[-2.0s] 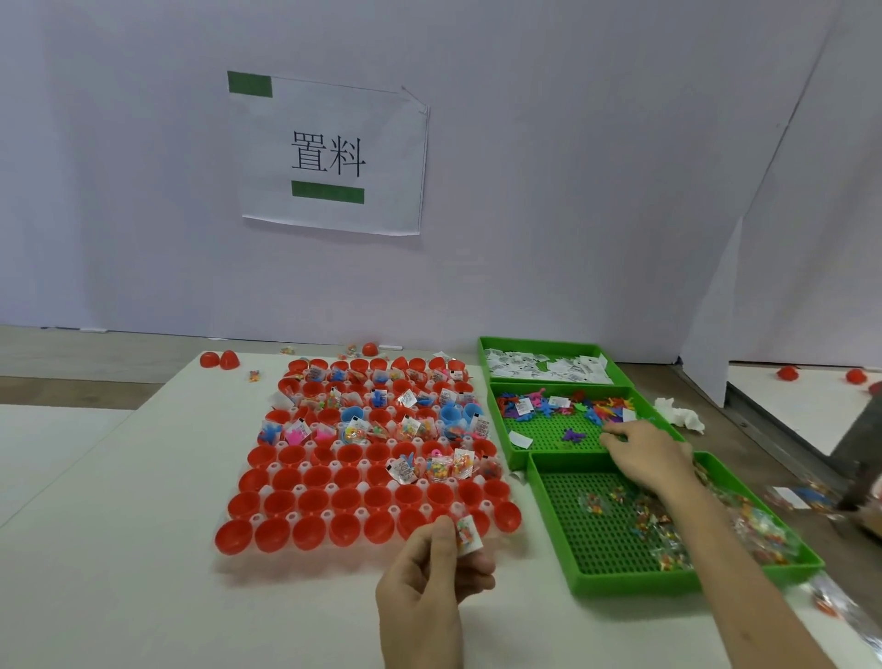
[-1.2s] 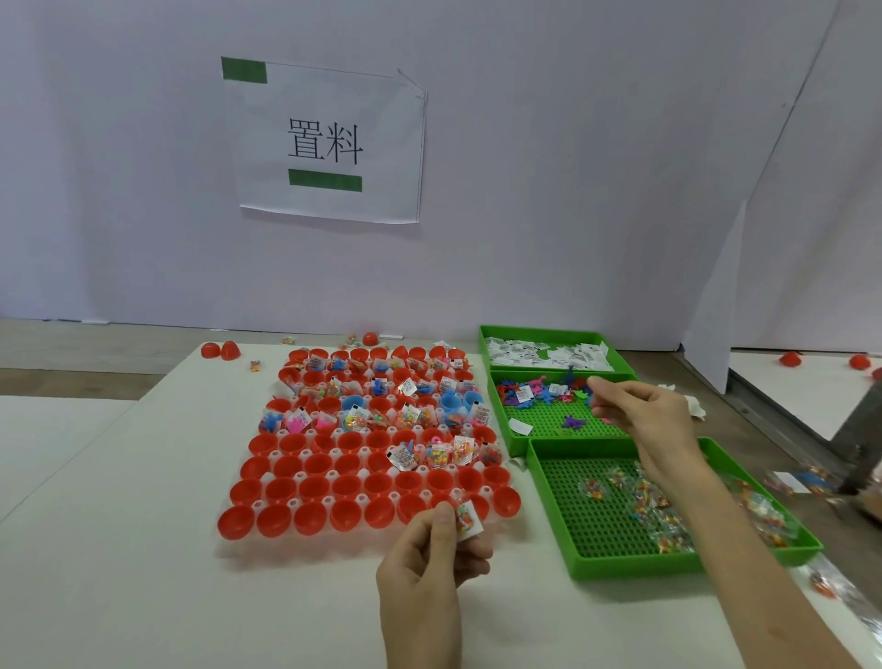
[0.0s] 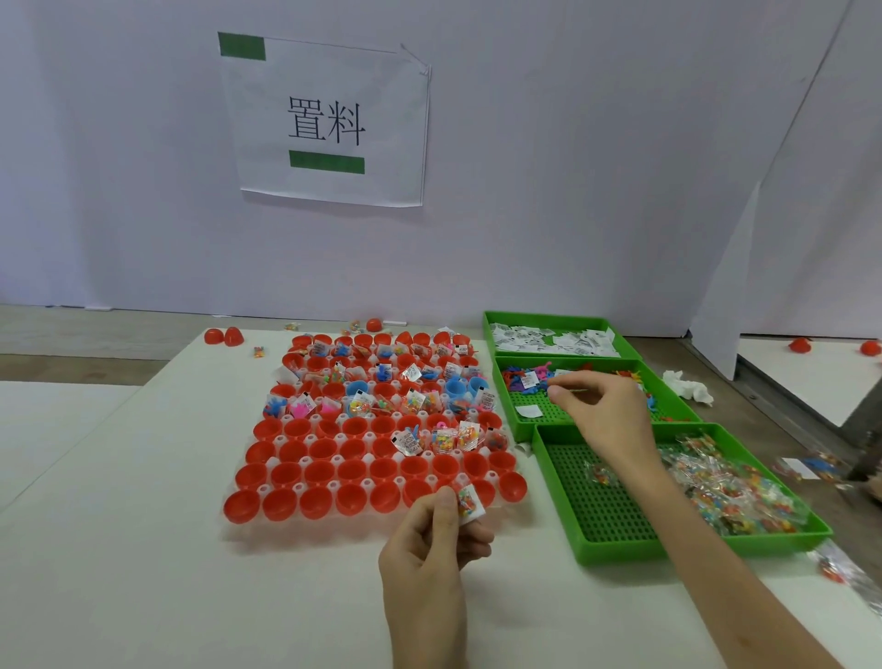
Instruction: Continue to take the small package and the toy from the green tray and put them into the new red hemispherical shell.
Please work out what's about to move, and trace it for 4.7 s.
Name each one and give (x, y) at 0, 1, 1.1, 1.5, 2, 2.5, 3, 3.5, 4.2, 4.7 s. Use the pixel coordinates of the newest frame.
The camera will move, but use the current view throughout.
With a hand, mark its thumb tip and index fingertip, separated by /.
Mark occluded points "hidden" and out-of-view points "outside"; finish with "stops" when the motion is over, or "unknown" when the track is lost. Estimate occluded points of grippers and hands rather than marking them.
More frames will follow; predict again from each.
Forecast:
small clear package with white label: (469, 503) (429, 486) (434, 486) (428, 486) (428, 485) (427, 484) (361, 420) (258, 440) stops
small dark blue plastic toy: (551, 382) (438, 459) (428, 466) (432, 475) (437, 474) hidden hidden hidden hidden hidden
left hand: (443, 490)/(473, 500) (425, 488)/(412, 478) (427, 489)/(415, 485) (427, 490)/(421, 502) (428, 489)/(427, 494) (430, 488)/(440, 502) (367, 492)/(398, 487) (356, 512)/(391, 502) (358, 515)/(394, 505) (369, 512)/(400, 507)
right hand: (552, 386)/(546, 384) (433, 462)/(423, 445) (433, 461)/(424, 443) (424, 490)/(409, 460) (432, 491)/(423, 465) (432, 492)/(423, 467) (366, 419)/(366, 405) (256, 432)/(254, 421) (254, 440)/(254, 423) (511, 374)/(507, 368)

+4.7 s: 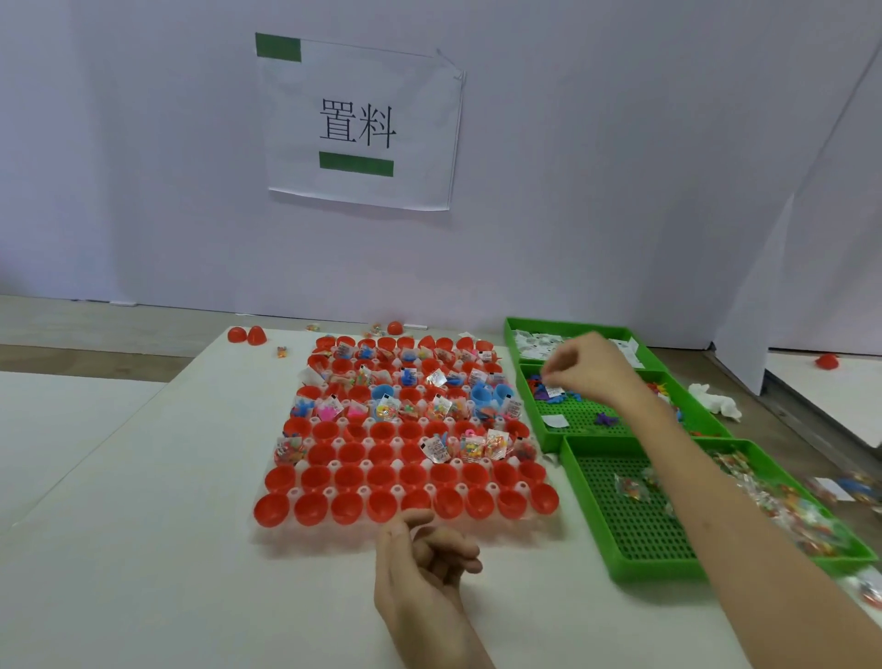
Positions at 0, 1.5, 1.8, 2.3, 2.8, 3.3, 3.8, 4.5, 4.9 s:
white paper slip: (554, 421) (502, 503) (498, 516) (509, 526) (520, 539) (522, 533) (520, 530) (511, 517) (491, 501)
small clear package of colorful pieces: (631, 488) (636, 488) (640, 491) (531, 515) (518, 513) (522, 524) (523, 524) (523, 521) (505, 508)
small light blue plastic toy: hidden hidden hidden hidden hidden hidden (560, 383) (569, 406) (518, 465)
left hand: (403, 520)/(435, 516) (522, 523)/(541, 524) (515, 526)/(531, 510) (511, 520)/(545, 512) (512, 512)/(544, 509) (523, 520)/(550, 512) (519, 521)/(549, 513) (515, 520)/(546, 504) (504, 504)/(504, 514)
right hand: (540, 382)/(536, 376) (634, 494)/(629, 473) (625, 495)/(622, 481) (527, 510)/(509, 497) (507, 513)/(495, 496) (561, 392)/(562, 391) (551, 398)/(542, 374) (559, 395)/(553, 377) (510, 441)/(508, 426)

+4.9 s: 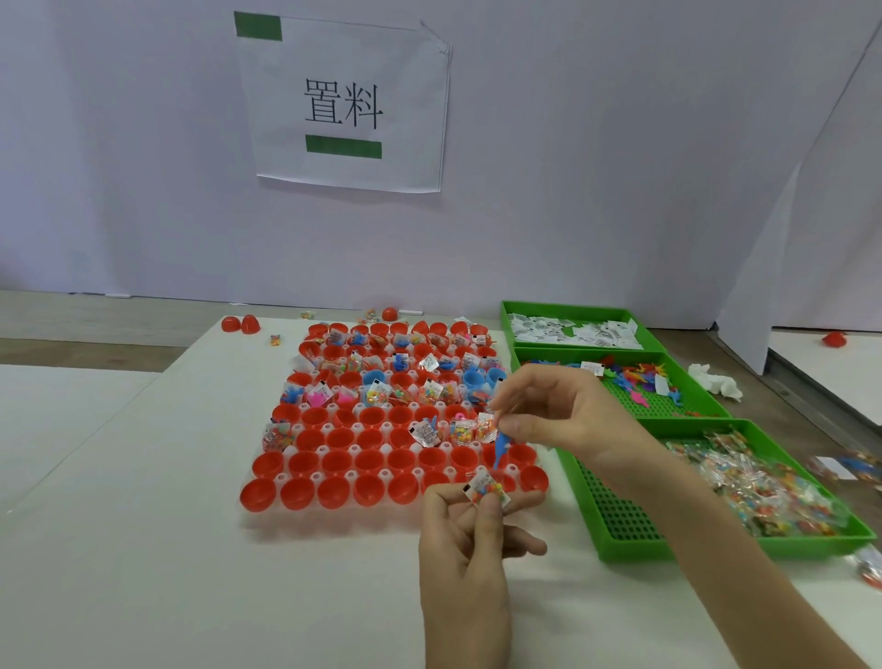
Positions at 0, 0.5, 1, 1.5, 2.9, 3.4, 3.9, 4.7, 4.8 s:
small clear package of colorful pieces: (487, 490) (498, 488) (519, 503) (501, 490) (320, 421) (312, 426) (309, 438) stops
small light blue plastic toy: (500, 447) (490, 471) (502, 497) (491, 475) (324, 415) (321, 421) hidden hidden hidden
white paper slip: (550, 378) (550, 378) (550, 378) (550, 378) (550, 378) (550, 378) (550, 378) (550, 378) (564, 401)
left hand: (487, 487)/(487, 496) (499, 491)/(475, 456) (518, 504)/(500, 515) (513, 492)/(488, 486) unknown
right hand: (493, 423)/(490, 408) (480, 456)/(482, 436) (489, 481)/(483, 470) (490, 484)/(483, 462) (320, 419)/(316, 415) (312, 433)/(309, 422) (396, 334)/(386, 332) (550, 380)/(553, 381) (553, 406)/(556, 404)

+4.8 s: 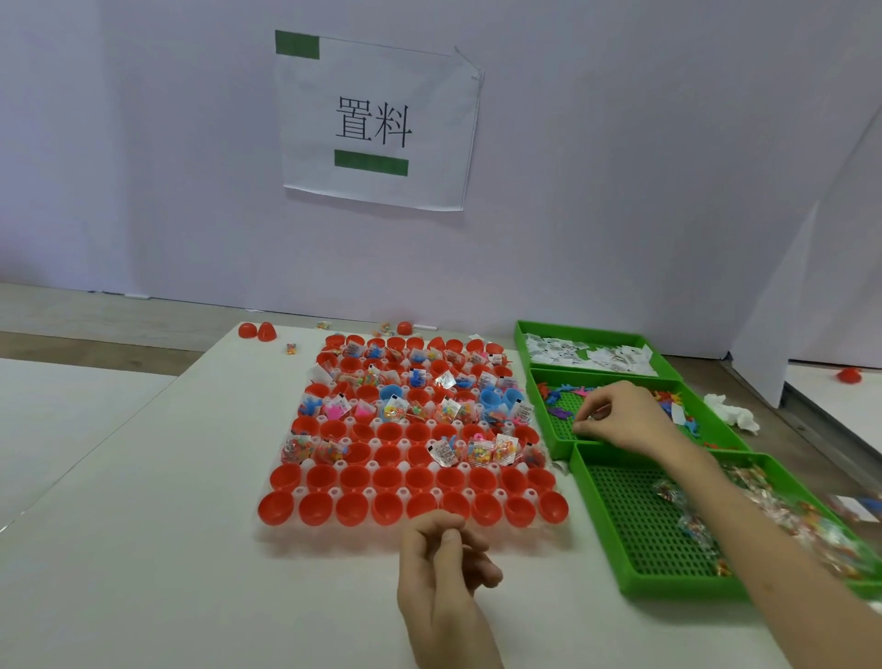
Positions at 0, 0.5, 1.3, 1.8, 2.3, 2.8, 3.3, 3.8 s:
white paper slip: (583, 426) (601, 411) hidden hidden (558, 509) (535, 494) (522, 488) (500, 503)
small clear package of colorful pieces: (667, 490) (667, 490) (675, 492) (658, 480) (555, 534) (511, 518) (513, 510) (500, 516)
left hand: (449, 537)/(469, 528) (463, 538)/(486, 533) (473, 534)/(496, 531) (482, 535)/(505, 529) (537, 533)/(556, 530) (495, 516)/(508, 518) (522, 525)/(514, 504) (508, 522)/(495, 496)
right hand: (570, 430)/(574, 429) (590, 412)/(597, 407) (670, 474)/(661, 453) (637, 473)/(632, 453) (539, 524)/(535, 494) (514, 514)/(521, 485) (506, 504)/(514, 484) (492, 520)/(488, 489)

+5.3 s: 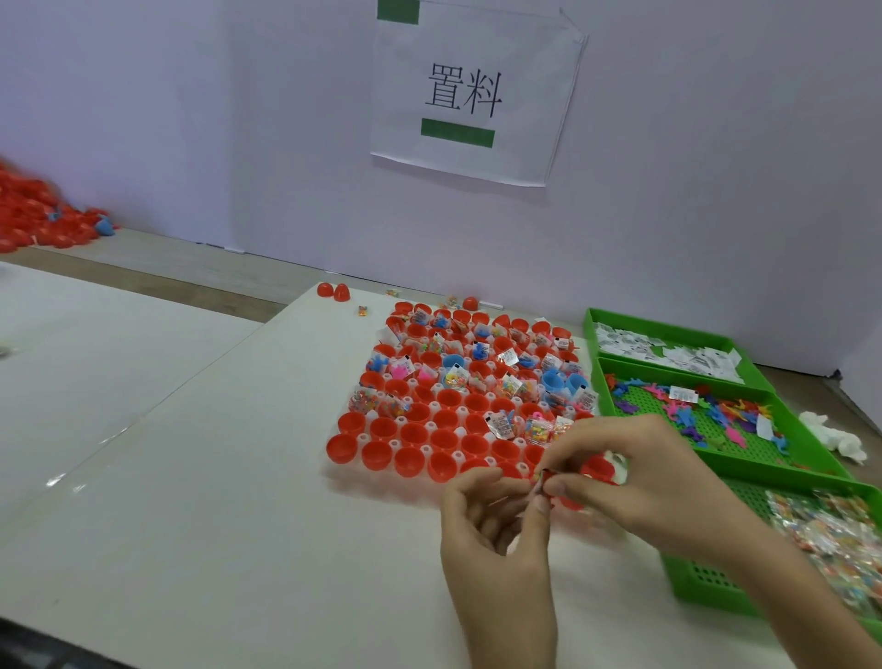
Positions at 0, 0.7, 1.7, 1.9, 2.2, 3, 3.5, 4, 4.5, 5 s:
small clear package of colorful pieces: (540, 487) (419, 404) stops
small pink plastic toy: hidden hidden hidden hidden (685, 405) (591, 489) (555, 479) (561, 466) (566, 474) (566, 473)
white paper slip: (682, 395) (682, 395) hidden hidden hidden (603, 458) (574, 460) (565, 486) (569, 494) (565, 493)
small clear package of colorful pieces: hidden hidden hidden hidden hidden hidden hidden hidden (768, 534) (763, 511)
left hand: (546, 502)/(507, 474) (492, 508)/(448, 456) (491, 505)/(458, 448) (493, 509)/(473, 453) (492, 512)/(483, 461) (595, 498)/(584, 474) (550, 493)/(556, 474) (535, 481)/(563, 471) (551, 499)/(570, 484) (546, 498)/(566, 482)
right hand: (545, 488)/(540, 481) (405, 391)/(409, 386) (619, 356)/(615, 351) (669, 401)/(675, 394) (691, 403)/(681, 404) (589, 465)/(581, 453) (574, 454)/(567, 439) (558, 476)/(564, 465) (671, 438)/(672, 439) (732, 516)/(735, 505)

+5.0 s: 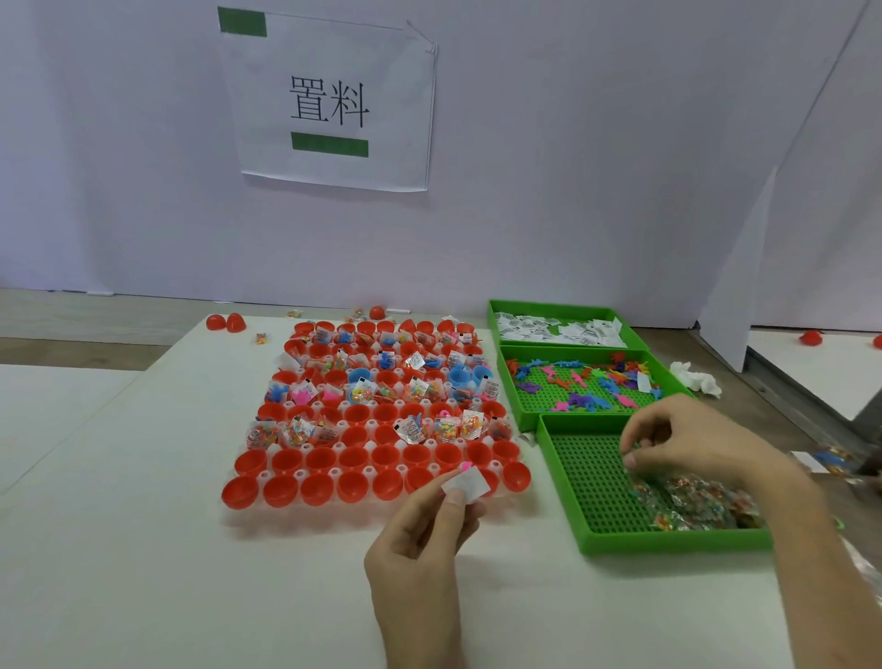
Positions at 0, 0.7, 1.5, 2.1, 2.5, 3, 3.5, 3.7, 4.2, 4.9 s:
small pink plastic toy: (466, 466) (464, 471) (465, 449) (432, 456) (365, 396) (354, 429) hidden hidden hidden hidden
white paper slip: (466, 486) (458, 486) (459, 468) (428, 474) (358, 409) hidden hidden hidden (355, 429) (355, 429)
small clear package of colorful pieces: (638, 459) (467, 493) (462, 471) (427, 477) (357, 409) (349, 432) (347, 431) (345, 430) (355, 429) (355, 429)
left hand: (453, 494)/(464, 475) (457, 493)/(461, 468) (477, 490)/(465, 452) (443, 485)/(440, 458) (399, 491)/(393, 466) (394, 494)/(376, 470) (394, 496)/(386, 478) (394, 496)/(389, 480) (403, 500)/(411, 486) (412, 505)/(420, 491)
right hand: (621, 468)/(621, 458) (470, 490)/(465, 471) (455, 467)/(467, 454) (432, 475)/(431, 461) (355, 405)/(359, 396) (349, 417)/(344, 417) (344, 422)/(351, 418) (337, 423)/(349, 409) (497, 310)/(489, 309) (565, 327)/(557, 323)

